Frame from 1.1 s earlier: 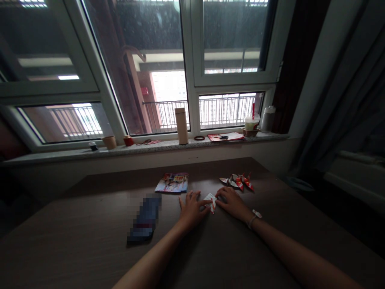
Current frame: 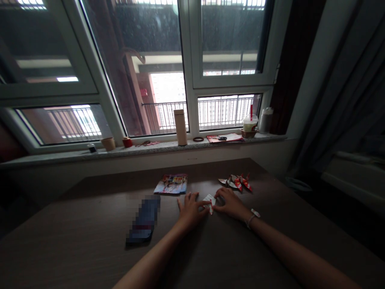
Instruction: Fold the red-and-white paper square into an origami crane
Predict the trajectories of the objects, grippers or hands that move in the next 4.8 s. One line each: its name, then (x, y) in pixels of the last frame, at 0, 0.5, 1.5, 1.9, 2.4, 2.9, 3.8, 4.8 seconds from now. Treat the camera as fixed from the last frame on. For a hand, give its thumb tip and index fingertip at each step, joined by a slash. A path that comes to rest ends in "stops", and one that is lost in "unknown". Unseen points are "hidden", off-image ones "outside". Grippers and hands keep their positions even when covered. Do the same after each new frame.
right hand: (214, 206)/(215, 199) (213, 213)/(213, 198) (216, 202)/(211, 198) (215, 203)/(211, 200) (211, 210)/(210, 207) (212, 206)/(210, 207) (213, 203)/(209, 205) (211, 204)/(209, 201)

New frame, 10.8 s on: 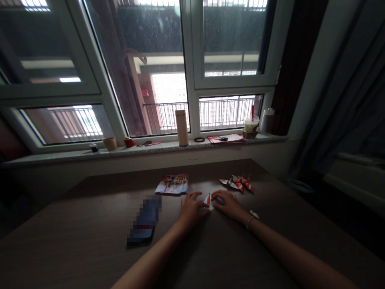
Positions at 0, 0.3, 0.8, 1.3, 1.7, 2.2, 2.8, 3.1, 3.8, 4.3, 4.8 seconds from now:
right hand: (214, 204)/(211, 201) (215, 204)/(211, 203) (214, 205)/(212, 205) (212, 203)/(212, 202) (211, 202)/(212, 201) (212, 201)/(213, 200) (217, 207)/(213, 206) (217, 206)/(214, 205) (220, 198)/(216, 197) (219, 200)/(216, 199) (214, 201)/(216, 202)

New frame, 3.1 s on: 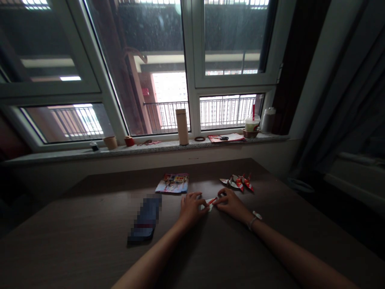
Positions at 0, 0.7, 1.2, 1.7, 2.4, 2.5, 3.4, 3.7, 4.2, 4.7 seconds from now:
right hand: (217, 205)/(214, 204) (220, 197)/(216, 196) (219, 200)/(216, 198) (214, 200)/(216, 201) (210, 210)/(216, 200) (210, 212)/(216, 200) (213, 201)/(217, 200) (214, 202)/(217, 201) (211, 210)/(217, 199) (213, 204)/(217, 199)

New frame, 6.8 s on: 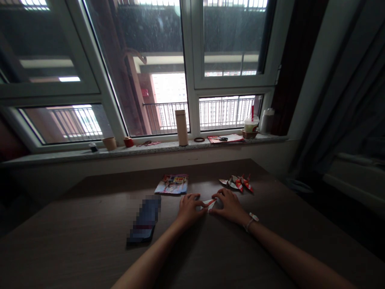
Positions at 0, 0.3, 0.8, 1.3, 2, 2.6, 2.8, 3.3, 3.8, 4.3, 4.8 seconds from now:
right hand: (210, 211)/(212, 198) (211, 207)/(212, 198) (216, 199)/(214, 197) (218, 197)/(214, 196) (212, 210)/(210, 207) (216, 208)/(213, 207) (215, 208)/(211, 208) (212, 210)/(211, 211) (214, 209)/(211, 210) (213, 205)/(211, 206) (211, 202)/(211, 204)

